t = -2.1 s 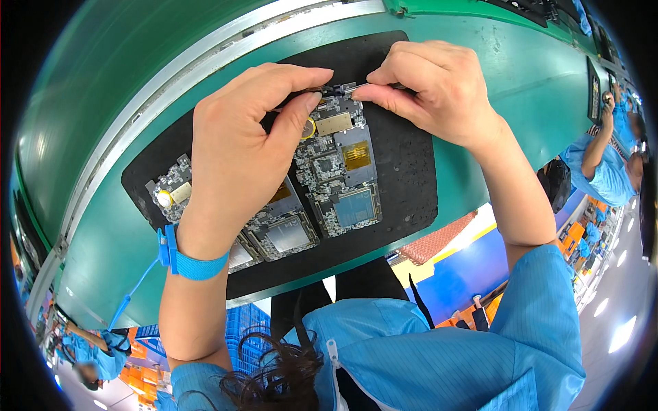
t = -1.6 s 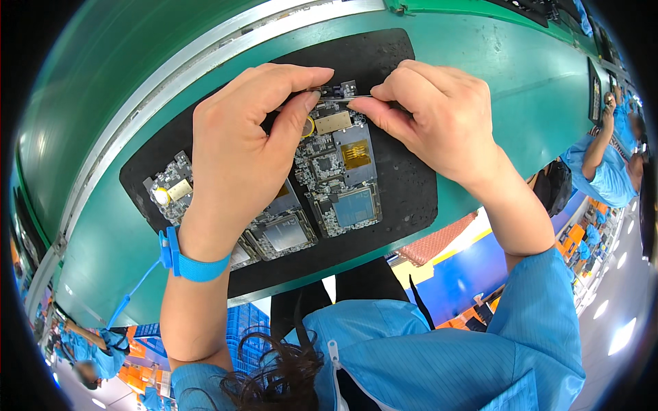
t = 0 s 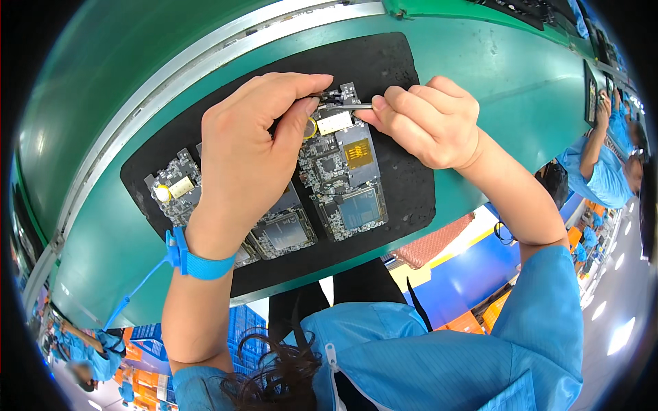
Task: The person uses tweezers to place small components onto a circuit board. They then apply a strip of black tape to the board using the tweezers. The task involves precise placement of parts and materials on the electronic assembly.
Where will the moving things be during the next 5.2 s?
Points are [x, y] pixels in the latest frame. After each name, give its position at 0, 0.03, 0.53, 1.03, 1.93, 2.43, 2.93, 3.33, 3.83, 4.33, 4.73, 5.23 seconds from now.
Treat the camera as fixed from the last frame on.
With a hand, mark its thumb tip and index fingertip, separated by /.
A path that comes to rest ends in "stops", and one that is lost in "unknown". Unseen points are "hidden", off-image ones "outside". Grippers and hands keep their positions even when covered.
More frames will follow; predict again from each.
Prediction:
metal tweezers: [365, 107] [366, 106] [372, 102] outside [277, 95] [268, 142] [264, 121] [268, 120] [268, 125] [283, 125] [283, 129] [289, 136]
small black flex-cable component: [329, 97] [330, 96] [325, 92] [314, 81] stops
small black flex-cable component: hidden hidden hidden hidden [248, 152] [229, 135] [237, 118] [241, 118] [241, 122] [240, 122] [244, 124] [248, 130]
left hand: [307, 101]/[322, 77] [307, 101]/[322, 77] [304, 101]/[316, 73] [264, 99]/[276, 71] [251, 170]/[247, 121] [207, 147]/[215, 118] [218, 136]/[220, 106] [223, 138]/[227, 107] [222, 141]/[225, 111] [220, 143]/[224, 112] [221, 146]/[226, 114] [225, 151]/[230, 120]
right hand: [368, 110]/[387, 110] [368, 110]/[389, 111] [381, 105]/[406, 110] unknown

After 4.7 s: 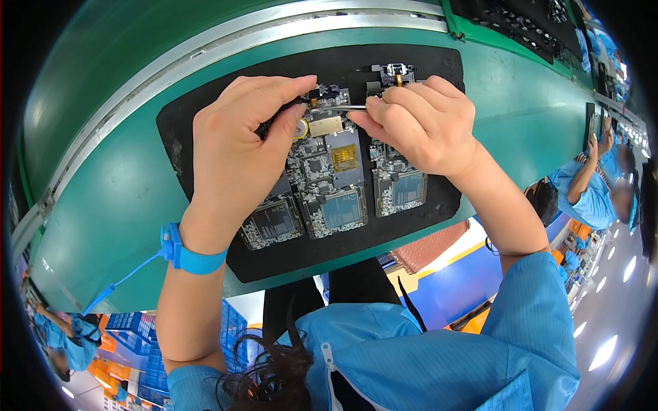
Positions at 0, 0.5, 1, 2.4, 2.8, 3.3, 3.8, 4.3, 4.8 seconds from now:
metal tweezers: [356, 107] [356, 115] [351, 118] [295, 106] [272, 119] [273, 112] [263, 108] [264, 100] [250, 98]
small black flex-cable component: hidden hidden hidden [229, 119] [224, 116] [238, 107] [236, 104] stops
left hand: [291, 109]/[309, 78] [293, 116]/[311, 85] [291, 114]/[308, 87] [228, 141]/[236, 124] [217, 136]/[227, 119] [223, 130]/[234, 111] [216, 123]/[223, 101] [219, 125]/[226, 95] [219, 124]/[225, 90]
right hand: [360, 116]/[384, 114] [379, 124]/[386, 127] [374, 123]/[391, 138] [287, 158]/[300, 108] [280, 129]/[294, 108] [281, 121]/[302, 104] [277, 114]/[302, 103] [274, 105]/[294, 90] [266, 98]/[290, 73]

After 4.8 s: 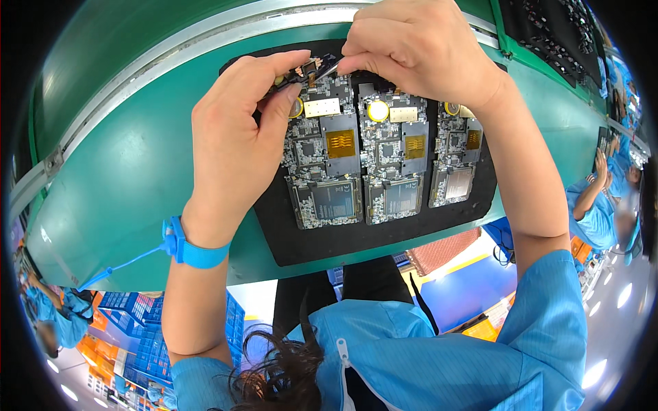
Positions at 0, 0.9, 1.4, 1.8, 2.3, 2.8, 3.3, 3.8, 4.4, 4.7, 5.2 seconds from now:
metal tweezers: [334, 67] [351, 90] [350, 94] [351, 92] [352, 99] [413, 96] [487, 130] [566, 147] [282, 92] [77, 159] [63, 83]
black mat with three circuit boards: [366, 146] [366, 146] [366, 146] [366, 146] [366, 146] [366, 146] [371, 141] [518, 122] [558, 142] stops
small black flex-cable component: [460, 73] [460, 73] [460, 73] [460, 73] [460, 73] [460, 73] [424, 81] hidden hidden hidden hidden
small black flex-cable component: hidden [393, 71] [393, 71] [393, 71] [393, 71] [393, 71] [364, 88] hidden hidden hidden hidden
small black flex-cable component: [311, 68] [320, 72] [320, 71] [321, 71] [323, 72] [306, 69] [301, 90] hidden hidden hidden hidden
left hand: [287, 88]/[300, 55] [290, 91]/[309, 61] [292, 91]/[308, 61] [291, 91]/[307, 61] [291, 92]/[310, 63] [266, 109]/[259, 63] [269, 204]/[262, 169] [157, 239]/[153, 226] [114, 295]/[104, 289] [97, 249]/[82, 238] [58, 220]/[54, 212]
right hand: [350, 71]/[380, 52] [356, 103]/[377, 101] [359, 106]/[372, 96] [360, 103]/[373, 95] [364, 112]/[376, 107] [409, 110]/[439, 93] [479, 138]/[485, 134] [569, 140]/[571, 145] [169, 234]/[175, 223] [74, 173]/[81, 155] [52, 94]/[75, 83]

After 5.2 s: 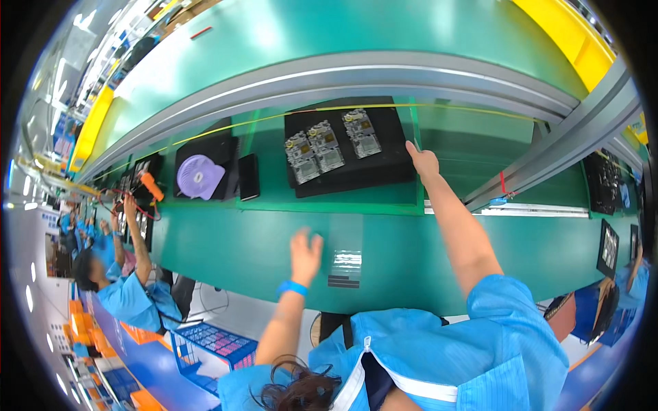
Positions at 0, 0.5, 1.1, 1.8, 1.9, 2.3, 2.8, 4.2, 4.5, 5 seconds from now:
metal tweezers: [416, 147] [429, 149] [438, 223] [340, 305] [332, 311] [367, 278] [380, 265] [378, 264] [383, 258] [435, 195]
stack of black mats with circuit boards: [347, 147] [352, 149] [345, 209] [341, 211] [341, 211] [341, 211] [341, 211] [341, 211] [341, 211] [344, 197]
small black tape piece: hidden hidden hidden hidden hidden hidden [351, 268] [352, 268] [355, 260] [413, 197]
left hand: [320, 236]/[306, 224] [289, 155]/[286, 152] [297, 242]/[295, 230] [297, 310]/[295, 301] [318, 307]/[317, 300] [341, 288]/[342, 278] [342, 288]/[346, 272] [343, 287]/[346, 272] [341, 286]/[344, 272] [282, 210]/[280, 197]
right hand: [407, 143]/[418, 157] [413, 152]/[422, 161] [415, 222]/[429, 218] [350, 311]/[348, 304] [338, 315]/[337, 308] [367, 274]/[369, 271] [370, 261]/[378, 261] [369, 260]/[378, 259] [382, 251]/[388, 251] [440, 189]/[438, 194]

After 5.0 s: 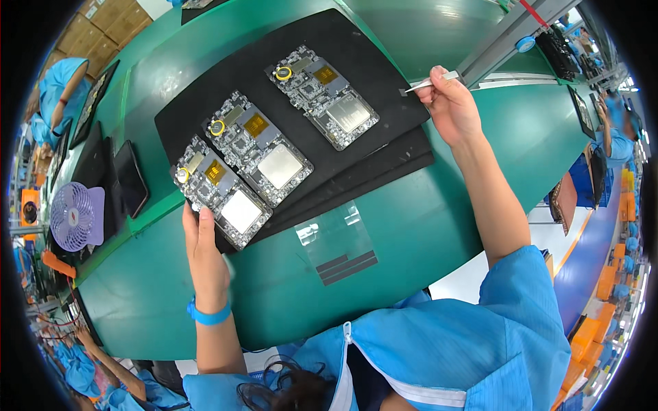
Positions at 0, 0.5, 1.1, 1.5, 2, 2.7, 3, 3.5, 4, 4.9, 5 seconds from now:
metal tweezers: [432, 81] [437, 138] [387, 108] [378, 108] [376, 108] [391, 113] [386, 132] [385, 160] [429, 208] [395, 233] [396, 232]
stack of black mats with circuit boards: [293, 134] [291, 147] [293, 157] stops
small black tape piece: [403, 92] [427, 143] [335, 144] [331, 152] [331, 152] [326, 151] [324, 150] [327, 152] [328, 145] stops
left hand: [201, 208]/[193, 190] [194, 229]/[187, 206] [339, 196]/[336, 173] [342, 200]/[340, 180] [341, 200]/[341, 179] [340, 200]/[339, 175] [339, 202]/[338, 181] [340, 201]/[338, 179] [342, 253]/[349, 233] [345, 285]/[345, 267] [344, 285]/[344, 267]
right hand: [437, 69]/[434, 79] [452, 125]/[447, 129] [374, 94]/[386, 91] [363, 103]/[375, 98] [361, 103]/[373, 97] [378, 108]/[396, 96] [366, 137]/[387, 121] [355, 162]/[371, 159] [425, 197]/[435, 188] [383, 234]/[396, 222] [384, 230]/[397, 220]

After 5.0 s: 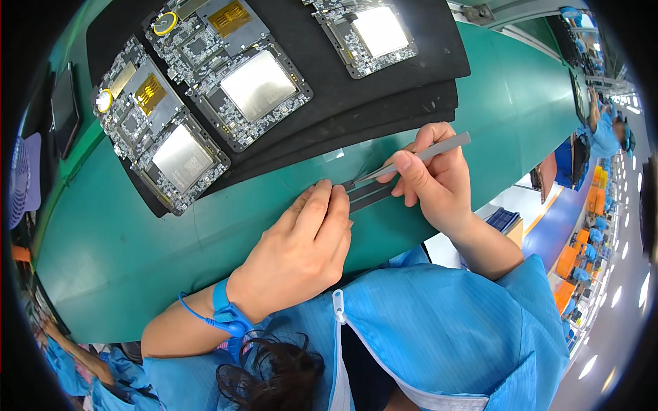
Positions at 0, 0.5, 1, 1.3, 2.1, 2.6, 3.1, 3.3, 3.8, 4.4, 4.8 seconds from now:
metal tweezers: [412, 159] [440, 132] [317, 15] [318, 16] [314, 15] [330, 26] [325, 70] [377, 47] [416, 171] [411, 162] [410, 154]
small black tape piece: [347, 186] [366, 157] [237, 91] [243, 89] [248, 90] [243, 93] [237, 97] [231, 82] stops
left hand: [336, 228]/[339, 202] [336, 228]/[339, 202] [262, 154]/[251, 113] [266, 153]/[255, 115] [266, 153]/[257, 116] [265, 156]/[256, 117] [266, 157]/[255, 121] [275, 173]/[270, 135] [319, 232]/[325, 204] [323, 231]/[328, 203] unknown
right hand: [398, 154]/[413, 144] [444, 113]/[450, 108] [289, 2]/outside [291, 5]/outside [287, 4]/outside [293, 31]/[326, 7] [279, 86]/[301, 66] [342, 48]/[382, 23] [401, 165]/[418, 159] [402, 157]/[415, 151] [399, 147]/[412, 142]

